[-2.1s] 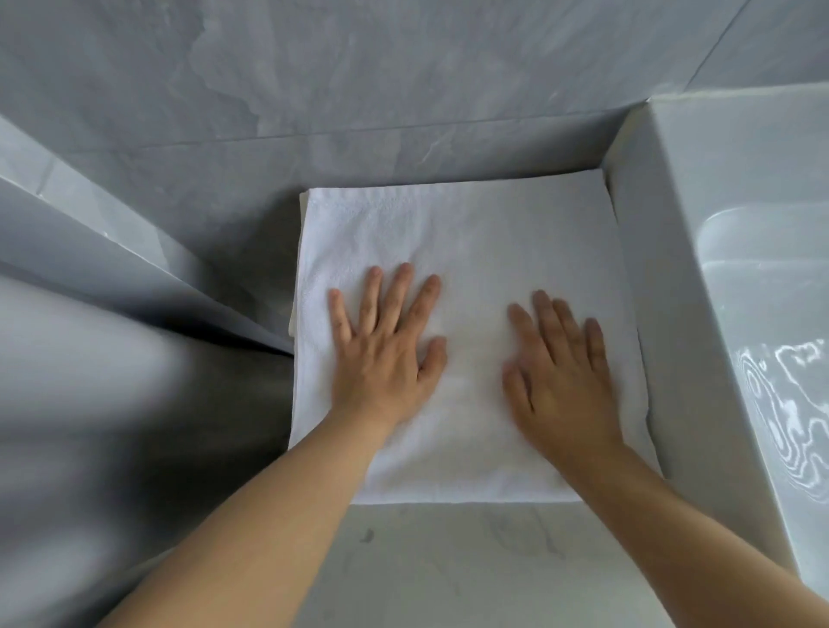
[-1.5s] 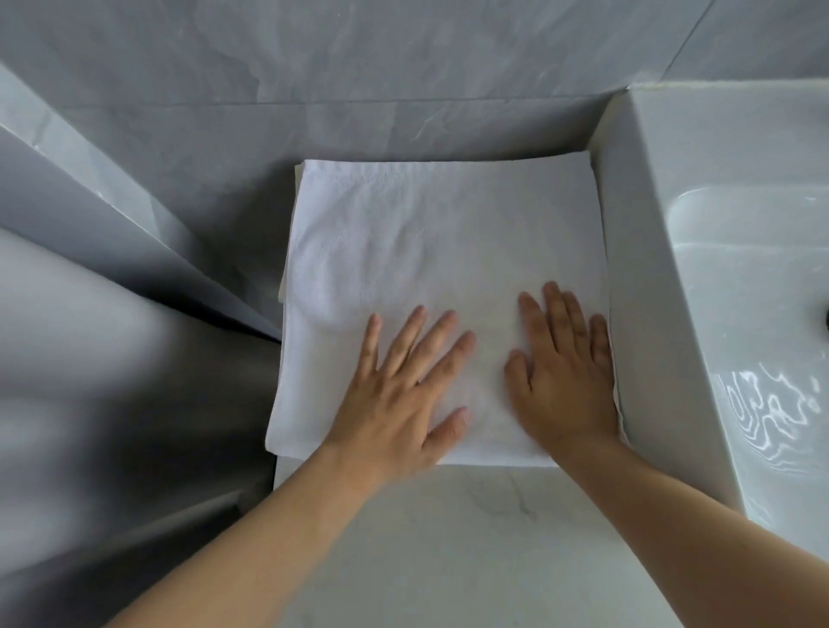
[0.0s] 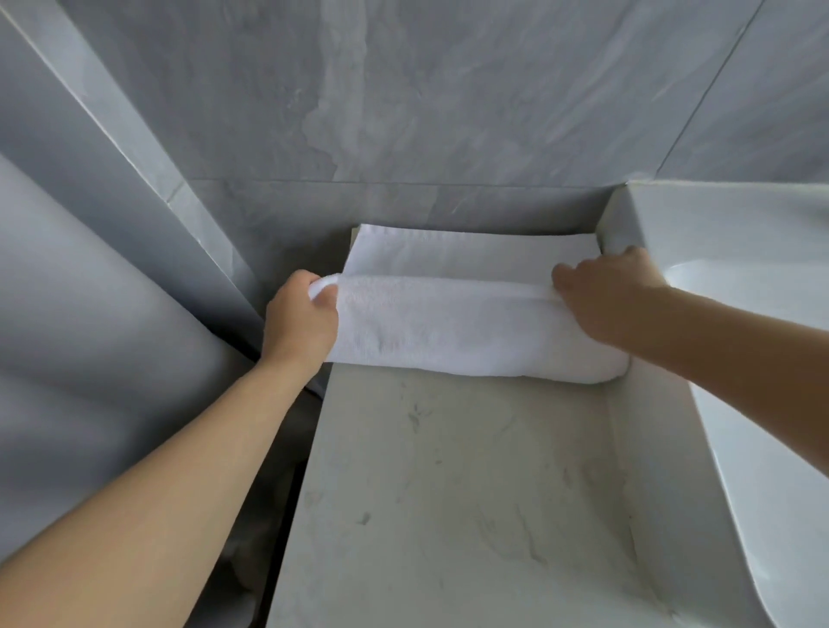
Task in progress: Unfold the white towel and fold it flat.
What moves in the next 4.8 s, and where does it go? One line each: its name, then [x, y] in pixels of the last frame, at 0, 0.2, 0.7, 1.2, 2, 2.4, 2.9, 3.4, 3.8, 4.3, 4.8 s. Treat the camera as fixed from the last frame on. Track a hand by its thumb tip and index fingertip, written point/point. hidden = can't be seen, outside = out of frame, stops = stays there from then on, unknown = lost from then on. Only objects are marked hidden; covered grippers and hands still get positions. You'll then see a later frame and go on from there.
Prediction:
plain white square towel: [466, 317] [477, 303] [476, 287] [475, 288] [468, 282] [466, 280] [466, 285] [466, 282] [465, 275] [469, 288] [462, 286]
left hand: [326, 281]/[325, 288] [332, 247]/[333, 251] [360, 217]/[350, 229] [369, 223]/[358, 227] [361, 265]/[365, 261] [351, 274]/[363, 273] [353, 257]/[363, 266] [366, 286]/[371, 289] [353, 263]/[358, 262] [363, 303]/[360, 252] [477, 340]/[481, 290]
right hand: [587, 293]/[572, 283] [592, 264]/[584, 261] [582, 250]/[583, 246] [495, 247]/[510, 230] [471, 273]/[456, 248] [473, 277]/[456, 247] [472, 280]/[457, 248] [474, 280]/[457, 248] [557, 312]/[587, 290] [574, 308]/[579, 307] [596, 304]/[597, 263]

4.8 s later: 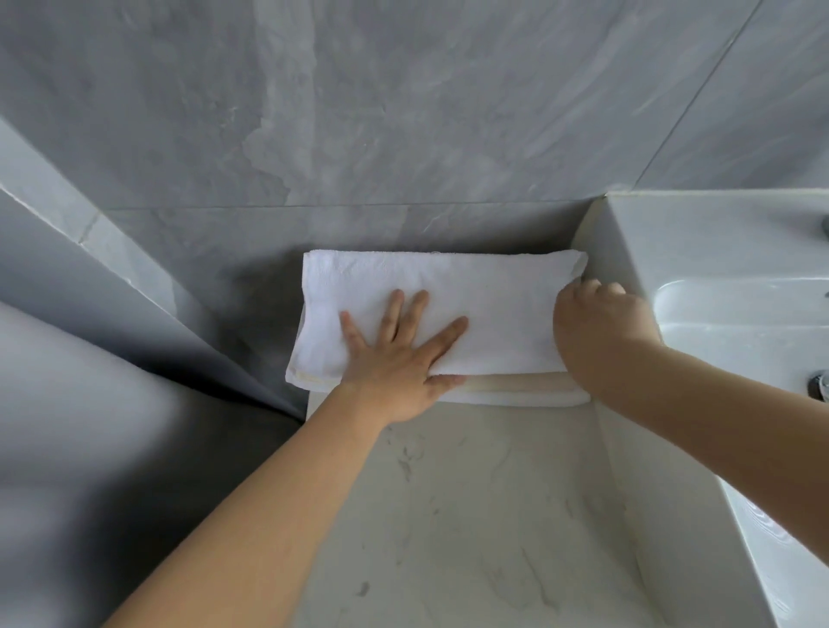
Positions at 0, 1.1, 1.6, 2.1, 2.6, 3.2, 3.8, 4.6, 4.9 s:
left hand: [465, 372]/[463, 316] [426, 314]/[404, 261] [454, 462]/[424, 409] [478, 539]/[446, 471] [467, 527]/[443, 468] [472, 618]/[443, 551] outside outside outside
right hand: [585, 328]/[582, 283] [497, 318]/[499, 278] [543, 494]/[541, 440] [560, 578]/[543, 510] [559, 577]/[543, 506] outside/[580, 584] outside outside outside

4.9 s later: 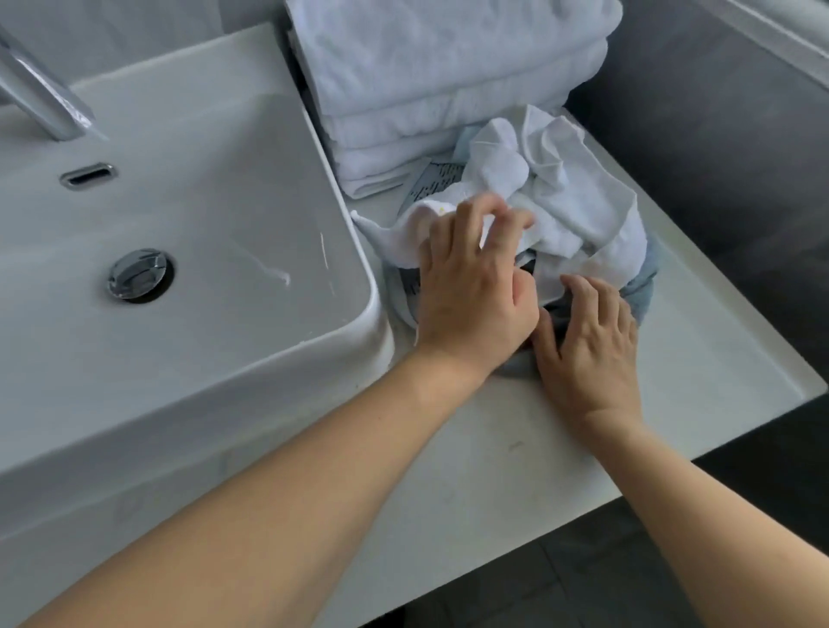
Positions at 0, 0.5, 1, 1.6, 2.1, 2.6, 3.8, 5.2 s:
white towel with gold hotel logo: [544, 194] [551, 180] [538, 315] [503, 333] [488, 324] [253, 462] outside outside
left hand: [501, 271]/[519, 224] [540, 146]/[505, 138] [509, 312]/[511, 245] [487, 385]/[458, 345] [489, 379]/[466, 337] [189, 521]/[192, 515] outside outside
right hand: [543, 308]/[568, 279] [550, 305]/[582, 273] [540, 342]/[562, 308] [547, 309]/[629, 259] [538, 286]/[553, 280] [260, 508]/[292, 459] outside outside

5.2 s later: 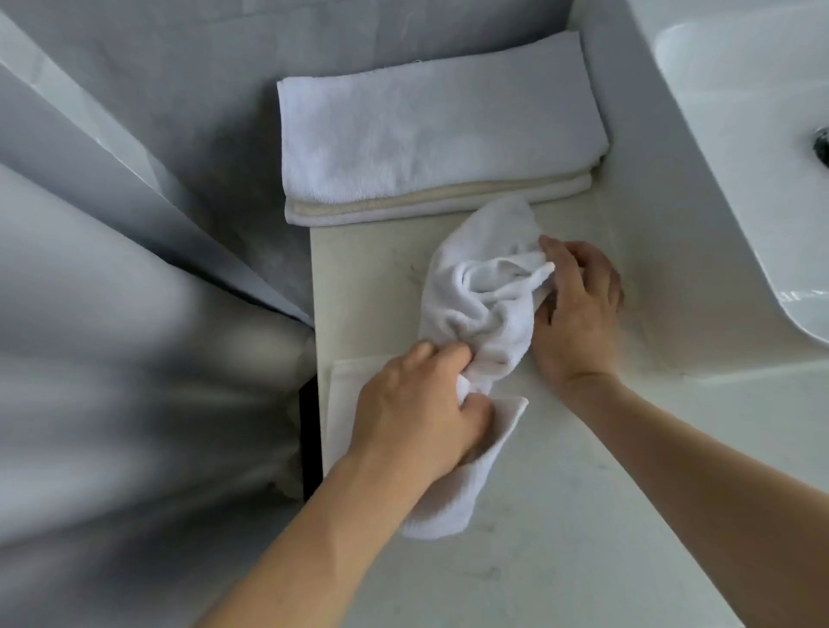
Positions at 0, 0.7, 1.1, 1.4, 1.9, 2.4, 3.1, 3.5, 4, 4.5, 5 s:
white towel with gold hotel logo: [466, 356] [461, 401] [446, 395] [445, 397] [455, 401] [461, 381] [470, 360] [476, 259] [472, 258] [466, 247] [475, 262]
left hand: [485, 379]/[467, 370] [456, 270]/[440, 284] [390, 237]/[404, 237] [378, 292]/[363, 220] [396, 261]/[369, 244] [309, 273]/[306, 263] [370, 179]/[375, 216] [255, 37]/[258, 60] [331, 102]/[317, 105] [308, 93]/[301, 102] [378, 183]/[387, 187]
right hand: [544, 290]/[547, 242] [578, 270]/[551, 258] [548, 287]/[537, 297] [579, 277]/[562, 283] [579, 257]/[568, 275] [607, 225]/[592, 249] [593, 172]/[564, 195] outside/[614, 14] [559, 67]/[567, 48] [462, 106]/[454, 71] [468, 95]/[456, 72]

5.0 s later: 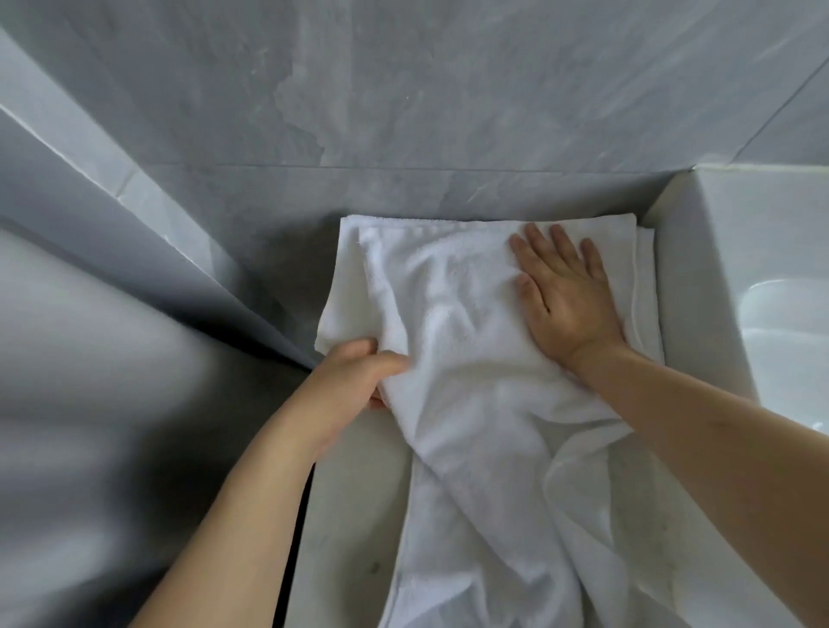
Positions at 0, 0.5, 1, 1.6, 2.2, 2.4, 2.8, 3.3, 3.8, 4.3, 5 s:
white towel with gold hotel logo: [499, 421] [488, 439] [488, 439] [488, 439] [488, 439] [488, 439] [485, 431] [478, 468] [485, 461] stops
left hand: [408, 358]/[417, 358] [433, 427]/[420, 384] [445, 471]/[446, 412] [445, 473]/[444, 409] [446, 471]/[442, 413] [450, 472]/[438, 416] [388, 582]/[359, 565] outside outside [437, 603]/[429, 519] [564, 340]/[579, 314]
right hand: [523, 273]/[517, 236] [526, 275]/[518, 235] [533, 281]/[531, 251] [582, 582]/[583, 513] [589, 578]/[597, 535] [595, 582]/[608, 566] [612, 575]/[625, 573] outside outside [532, 581]/[553, 510] [537, 519]/[556, 438]

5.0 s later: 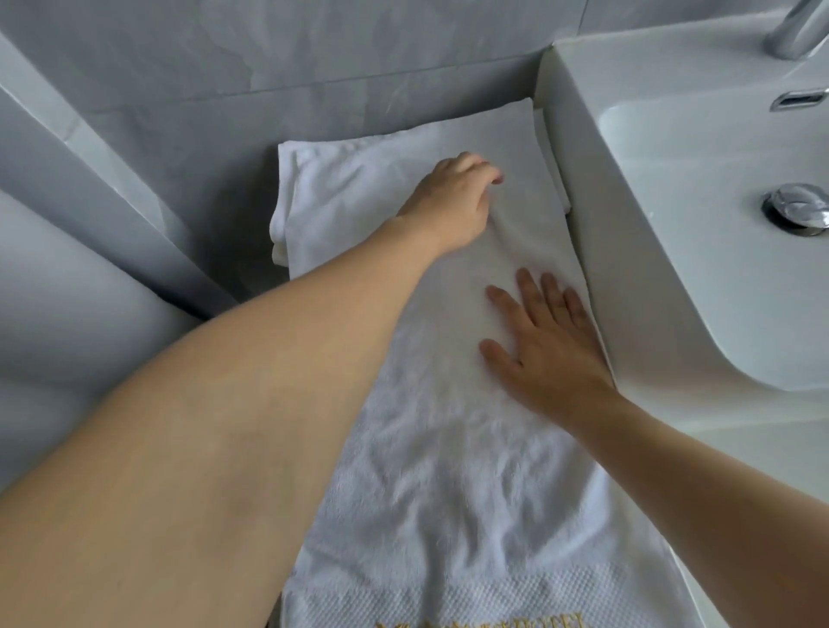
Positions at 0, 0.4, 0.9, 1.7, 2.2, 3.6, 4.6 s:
left hand: [483, 195]/[493, 179] [538, 184]/[530, 155] [543, 171]/[526, 119] [524, 181]/[513, 184] [533, 165]/[522, 136] [416, 335]/[391, 286] [405, 467]/[385, 399]
right hand: [488, 338]/[494, 281] [485, 342]/[486, 283] [482, 350]/[481, 295] [485, 348]/[481, 293] [484, 352]/[475, 300] [486, 339]/[481, 288] [516, 428]/[509, 367]

